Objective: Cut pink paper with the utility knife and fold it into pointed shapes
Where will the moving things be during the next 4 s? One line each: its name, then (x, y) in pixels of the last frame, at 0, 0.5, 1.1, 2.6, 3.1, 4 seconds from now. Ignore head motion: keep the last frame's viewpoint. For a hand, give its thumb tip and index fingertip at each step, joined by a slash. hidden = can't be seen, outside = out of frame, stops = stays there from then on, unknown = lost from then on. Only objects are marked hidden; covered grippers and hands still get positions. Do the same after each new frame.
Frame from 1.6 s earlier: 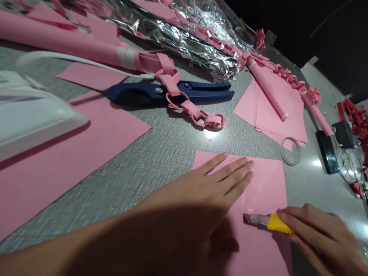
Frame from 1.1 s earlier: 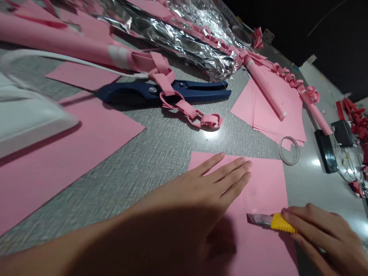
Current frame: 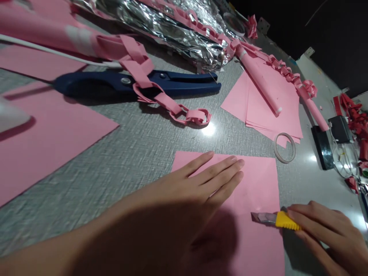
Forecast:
yellow utility knife: (283, 220) (287, 217) (293, 216) (327, 213) (308, 209) (253, 213)
pink paper sheet: (236, 211) (235, 213) (234, 213) (236, 227) (221, 226) (205, 224)
left hand: (213, 223)/(242, 176) (214, 223)/(242, 176) (215, 222)/(244, 178) (228, 250)/(249, 177) (211, 229)/(214, 234) (220, 248)/(225, 170)
right hand: (306, 233)/(289, 215) (306, 235)/(292, 213) (312, 228)/(296, 213) (335, 222)/(327, 214) (319, 218)/(306, 210) (267, 218)/(256, 211)

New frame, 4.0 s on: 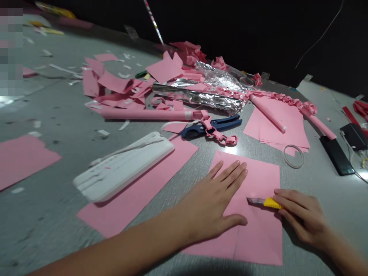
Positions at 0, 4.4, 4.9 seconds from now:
pink paper sheet: (239, 207) (213, 165) (214, 166)
left hand: (249, 223)/(248, 173) (239, 205)/(256, 174) (243, 206)/(255, 174)

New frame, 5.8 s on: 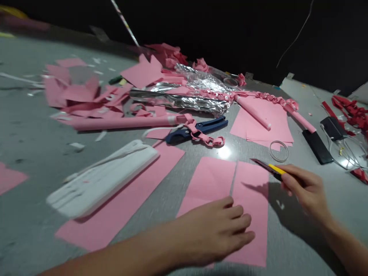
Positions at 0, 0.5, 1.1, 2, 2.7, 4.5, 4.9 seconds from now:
yellow utility knife: (276, 169) (265, 171) (271, 177) (262, 201) (263, 201) hidden (278, 185)
pink paper sheet: (207, 188) (207, 188) (209, 194) (199, 177) (196, 176) (198, 182) (198, 196)
left hand: (240, 244)/(249, 238) (245, 223)/(241, 209) (243, 229)/(242, 179) (242, 225)/(242, 178) (244, 229)/(241, 178) (242, 225)/(244, 179) (251, 239)/(247, 178)
right hand: (281, 174)/(272, 170) (270, 176)/(262, 174) (277, 179)/(270, 178) (277, 200)/(264, 196) (279, 200)/(264, 196) unknown

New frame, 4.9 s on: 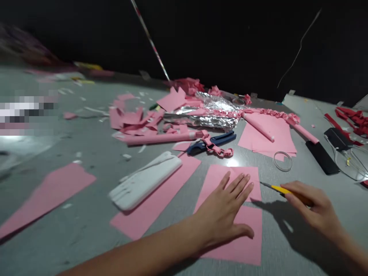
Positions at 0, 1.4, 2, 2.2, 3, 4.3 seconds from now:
yellow utility knife: (281, 190) (274, 170) (283, 163) (266, 172) (264, 179) (278, 224)
pink paper sheet: (213, 195) (221, 235) (221, 235) (221, 235) hidden (245, 232)
small pink paper square: (247, 184) (254, 181) (253, 175) (249, 176) (246, 163) (246, 163)
thin tape ring: (282, 161) (282, 161) (280, 161) (258, 168) (253, 161) (253, 161)
left hand: (257, 242)/(254, 185) outside/(252, 263) (249, 193)/(249, 180) (243, 187)/(237, 187) unknown
right hand: (286, 193)/(279, 191) (275, 175)/(270, 165) (280, 166)/(282, 152) (264, 176)/(264, 158) (260, 188)/(257, 169) (283, 235)/(273, 224)

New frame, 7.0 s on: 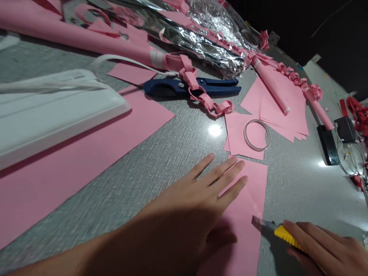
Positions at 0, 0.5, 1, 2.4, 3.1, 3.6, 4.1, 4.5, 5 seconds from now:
yellow utility knife: hidden hidden (321, 210) (285, 171) (288, 173) (287, 173) (288, 201) (275, 200) (273, 202)
pink paper sheet: (241, 215) (241, 217) (237, 233) (248, 198) (244, 194) (244, 195) (243, 204) (242, 204) (242, 209)
left hand: (230, 223)/(247, 181) (229, 223)/(247, 180) (237, 241)/(251, 204) (228, 232)/(247, 185) (222, 219)/(248, 173) (224, 222)/(249, 172) (229, 225)/(241, 170) (227, 226)/(240, 171) (237, 225)/(244, 179)

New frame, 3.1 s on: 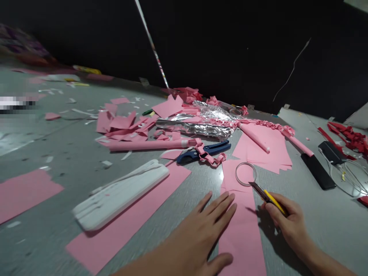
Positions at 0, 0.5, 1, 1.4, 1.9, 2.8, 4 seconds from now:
yellow utility knife: (271, 199) (272, 199) (277, 226) (266, 227) (265, 230) (262, 233) (271, 232)
pink paper sheet: (241, 228) (242, 229) (243, 239) (242, 240) (239, 242) (240, 240) (239, 236)
left hand: (225, 258)/(241, 206) (228, 262)/(242, 205) (232, 264)/(238, 206) (231, 267)/(238, 207) (238, 261)/(239, 212) (225, 252)/(238, 213) (214, 248)/(238, 212)
right hand: (264, 203)/(259, 201) (264, 203)/(259, 199) (277, 233)/(268, 225) (272, 234)/(259, 225) (273, 235)/(260, 227) (272, 239)/(258, 230) (281, 242)/(263, 224)

